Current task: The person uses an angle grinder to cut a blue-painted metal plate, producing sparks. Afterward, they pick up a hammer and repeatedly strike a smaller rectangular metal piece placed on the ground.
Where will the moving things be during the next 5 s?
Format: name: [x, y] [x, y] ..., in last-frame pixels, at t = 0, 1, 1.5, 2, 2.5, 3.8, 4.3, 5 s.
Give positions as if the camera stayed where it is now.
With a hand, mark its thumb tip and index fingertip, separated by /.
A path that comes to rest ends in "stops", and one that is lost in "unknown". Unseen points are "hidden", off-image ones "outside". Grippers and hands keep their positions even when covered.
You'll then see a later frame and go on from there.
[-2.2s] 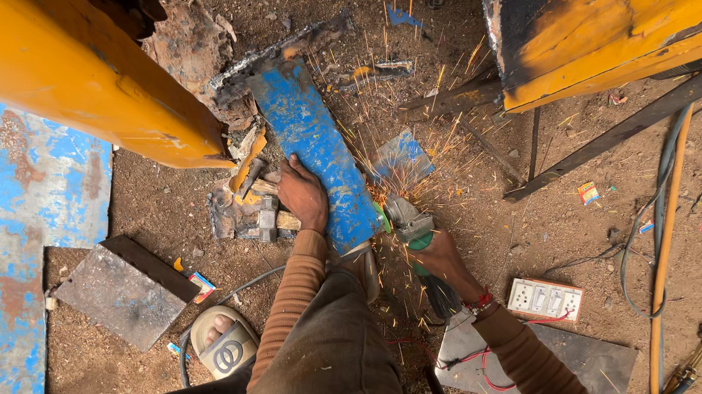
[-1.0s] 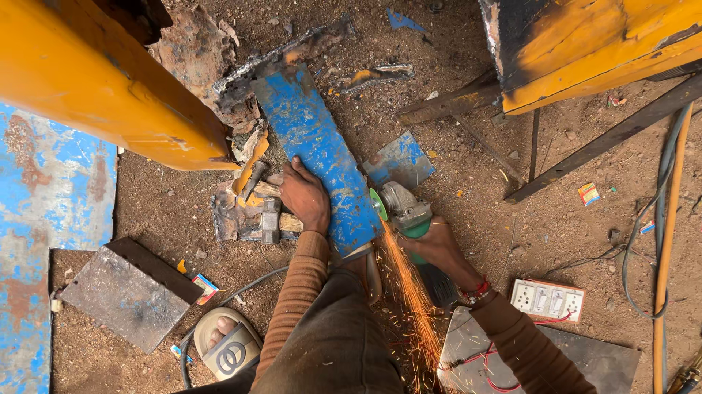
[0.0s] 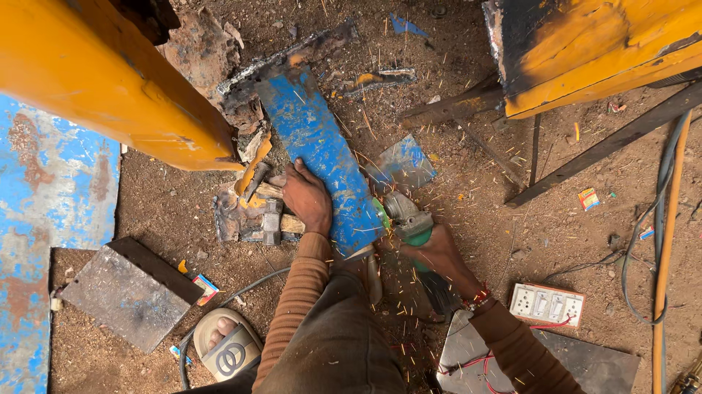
green angle grinder: [416, 232] [416, 228] [417, 228] [415, 227] [414, 224] [413, 221] stops
right hand: [404, 248]/[409, 235] [400, 243]/[408, 233] [395, 246]/[400, 235] [400, 245]/[404, 235] [399, 242]/[402, 232] [398, 239]/[401, 230] stops

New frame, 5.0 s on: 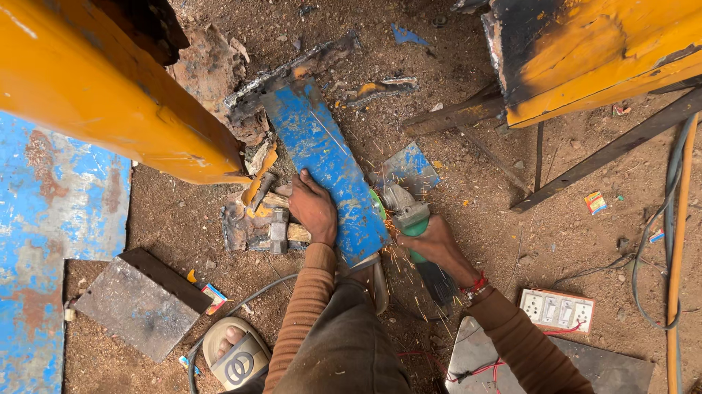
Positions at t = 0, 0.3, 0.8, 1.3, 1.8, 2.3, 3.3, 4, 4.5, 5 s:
green angle grinder: [416, 224] [414, 224] [413, 222] [413, 220] [413, 218] [411, 217] [413, 210] [413, 212] [409, 205] [408, 204]
right hand: [400, 241]/[404, 235] [399, 240]/[402, 233] [399, 240]/[406, 233] [398, 236]/[402, 231] [399, 234]/[403, 229] [397, 234]/[403, 228] [398, 228]/[402, 223] [401, 233]/[406, 226] [396, 225]/[399, 216] [395, 223]/[399, 212]

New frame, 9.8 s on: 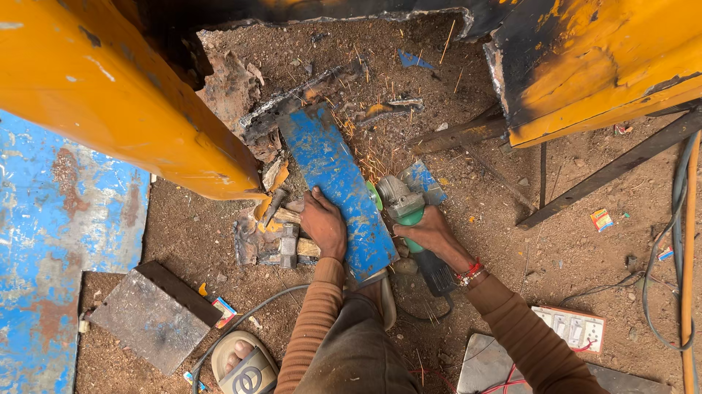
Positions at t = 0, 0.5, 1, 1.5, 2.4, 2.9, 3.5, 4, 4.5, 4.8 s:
green angle grinder: [410, 216] [409, 212] [409, 211] [408, 208] [416, 209] [411, 207] [410, 203] [408, 201] [410, 209] [410, 209]
right hand: [397, 231]/[401, 226] [396, 228]/[400, 223] [396, 229]/[398, 220] [393, 224]/[395, 214] [401, 226]/[403, 215] [395, 222]/[395, 213] [394, 219]/[396, 211] [393, 217]/[396, 207] [395, 224]/[396, 215] [395, 224]/[397, 216]

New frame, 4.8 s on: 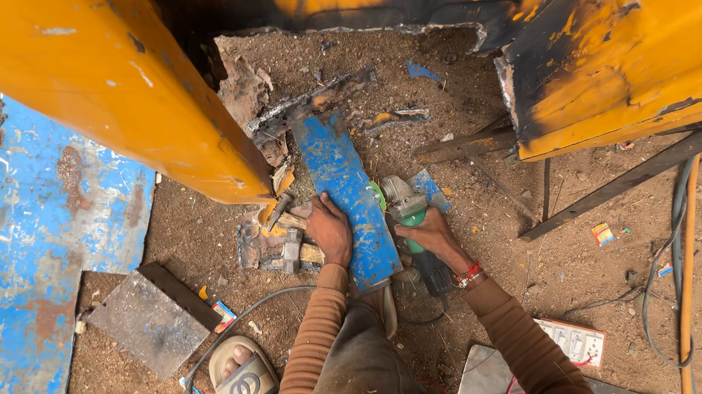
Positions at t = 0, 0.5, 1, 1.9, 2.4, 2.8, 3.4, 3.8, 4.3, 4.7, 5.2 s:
green angle grinder: [414, 217] [411, 216] [411, 215] [410, 211] [408, 210] [407, 208] [406, 207] [407, 206] [406, 203] stops
right hand: [398, 231]/[400, 224] [397, 230]/[399, 221] [396, 229]/[398, 221] [394, 225]/[396, 219] [393, 225]/[395, 215] [392, 223]/[395, 216] [390, 221]/[394, 214] [391, 220]/[393, 209] [392, 218]/[394, 208] stops

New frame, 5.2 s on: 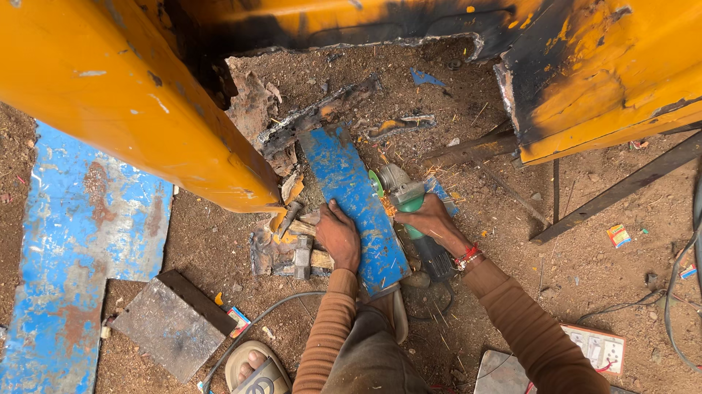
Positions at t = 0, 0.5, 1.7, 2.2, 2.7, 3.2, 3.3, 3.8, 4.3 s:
right hand: [398, 219]/[399, 211] [396, 218]/[399, 211] [393, 215]/[397, 209] [394, 213]/[399, 210] [392, 209]/[393, 202] stops

